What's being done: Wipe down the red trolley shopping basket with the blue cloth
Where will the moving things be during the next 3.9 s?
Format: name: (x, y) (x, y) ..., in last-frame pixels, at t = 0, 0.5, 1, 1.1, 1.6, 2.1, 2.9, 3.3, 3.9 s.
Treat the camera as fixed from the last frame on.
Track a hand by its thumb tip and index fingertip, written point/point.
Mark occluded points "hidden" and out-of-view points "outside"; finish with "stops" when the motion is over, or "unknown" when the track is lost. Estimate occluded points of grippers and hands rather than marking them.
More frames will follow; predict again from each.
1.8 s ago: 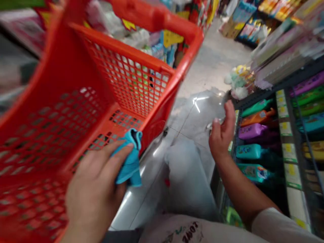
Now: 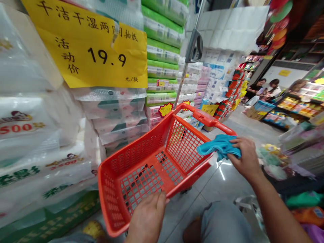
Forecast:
red trolley shopping basket: (157, 165) (153, 173) (158, 182) (160, 179) (165, 157) (162, 148) (176, 163) (192, 168) (205, 181)
blue cloth: (221, 146) (219, 147) (232, 164) (236, 165) (222, 152) (208, 155) (242, 179) (252, 210) (260, 197)
right hand: (226, 153)/(230, 150) (228, 149)/(232, 148) (240, 162)/(243, 162) (245, 164)/(248, 163) (231, 155)/(230, 148) (213, 159)/(211, 153) (250, 182)/(243, 177) (271, 208)/(257, 191) (276, 211)/(261, 196)

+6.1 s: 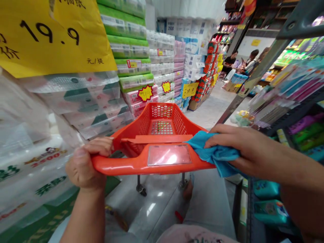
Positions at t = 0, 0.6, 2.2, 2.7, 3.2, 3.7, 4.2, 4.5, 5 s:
red trolley shopping basket: (161, 135) (151, 135) (147, 149) (143, 147) (145, 140) (145, 140) (150, 137) (151, 135) (150, 138)
blue cloth: (215, 152) (174, 177) (175, 144) (185, 136) (165, 153) (175, 168) (148, 168) (160, 153) (165, 156)
left hand: (86, 150)/(108, 159) (94, 154)/(120, 155) unknown
right hand: (214, 150)/(200, 151) (198, 175)/(186, 175) (180, 152)/(172, 142) (186, 145)/(185, 135) (168, 156)/(166, 149) (177, 169)/(181, 152) (153, 165)/(158, 150) (159, 160)/(164, 149) (167, 159)/(171, 148)

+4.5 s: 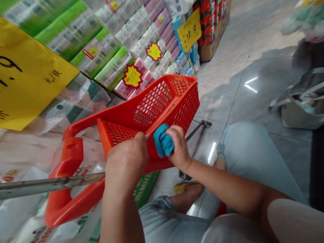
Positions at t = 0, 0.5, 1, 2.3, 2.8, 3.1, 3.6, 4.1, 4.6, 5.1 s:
red trolley shopping basket: (142, 127) (144, 130) (143, 127) (142, 128) (144, 127) (143, 127) (136, 127) (142, 115) (144, 117) (146, 116)
blue cloth: (163, 140) (176, 138) (182, 131) (164, 166) (184, 150) (181, 144) (184, 110) (191, 94) (185, 109) (184, 132)
left hand: (144, 141)/(139, 147) (143, 139)/(139, 146) (143, 137)/(139, 145) (144, 137)/(138, 143) (145, 137)/(138, 145) (144, 137)/(138, 146) (166, 110)/(160, 118) (166, 110)/(160, 122) (166, 112)/(159, 124) (168, 113)/(161, 124)
right hand: (167, 147)/(165, 136) (179, 141)/(178, 128) (179, 135)/(180, 129) (168, 171)/(163, 161) (183, 149)/(184, 144) (182, 138)/(183, 133) (185, 114)/(182, 108) (190, 101)/(188, 94) (189, 108)/(187, 101) (188, 124)/(188, 121)

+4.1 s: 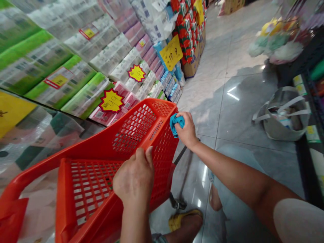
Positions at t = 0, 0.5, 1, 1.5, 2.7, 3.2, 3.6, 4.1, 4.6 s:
red trolley shopping basket: (119, 159) (122, 160) (124, 161) (127, 162) (131, 175) (135, 178) (140, 167) (141, 175) (118, 202)
blue cloth: (177, 124) (172, 141) (174, 164) (193, 139) (217, 141) (228, 138) (226, 156) (224, 178) (203, 203)
left hand: (148, 151)/(142, 163) (148, 153)/(142, 166) (150, 155)/(144, 166) (154, 167)/(146, 179) (209, 160)/(201, 160) (223, 186)/(216, 188) (216, 195)/(207, 205) (210, 237)/(211, 237) outside
right hand: (177, 131)/(173, 125) (176, 138)/(173, 133) (177, 154)/(178, 150) (196, 132)/(198, 127) (211, 130)/(211, 126) (216, 133)/(217, 135) unknown

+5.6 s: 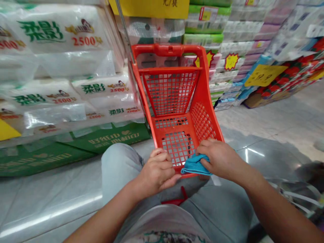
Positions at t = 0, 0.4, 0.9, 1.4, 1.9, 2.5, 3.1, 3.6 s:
red trolley shopping basket: (176, 115) (177, 116) (177, 128) (171, 126) (169, 115) (167, 115) (166, 117) (168, 113)
blue cloth: (195, 165) (189, 178) (183, 158) (163, 136) (152, 125) (152, 137) hidden hidden
left hand: (179, 175)/(170, 180) (164, 175)/(159, 185) (144, 174)/(146, 160) (128, 161)/(128, 137) (132, 160)/(131, 137) (134, 157)/(130, 135) (135, 155)/(131, 134) (136, 153)/(131, 134)
right hand: (202, 160)/(198, 159) (200, 172)/(194, 176) (182, 147)/(177, 147) unknown

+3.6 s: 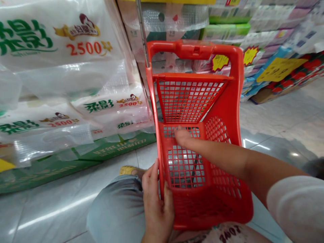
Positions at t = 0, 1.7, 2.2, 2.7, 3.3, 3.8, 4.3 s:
red trolley shopping basket: (196, 132) (195, 136) (199, 138) (201, 137) (204, 136) (210, 138) (217, 139)
blue cloth: hidden hidden hidden (198, 202) (239, 208) (235, 173) (231, 176)
left hand: (164, 183)/(157, 162) (168, 185)/(160, 165) (173, 184)/(156, 164) (174, 184)/(156, 165) (171, 183)/(163, 165) (177, 187)/(173, 170) (170, 166)/(166, 146)

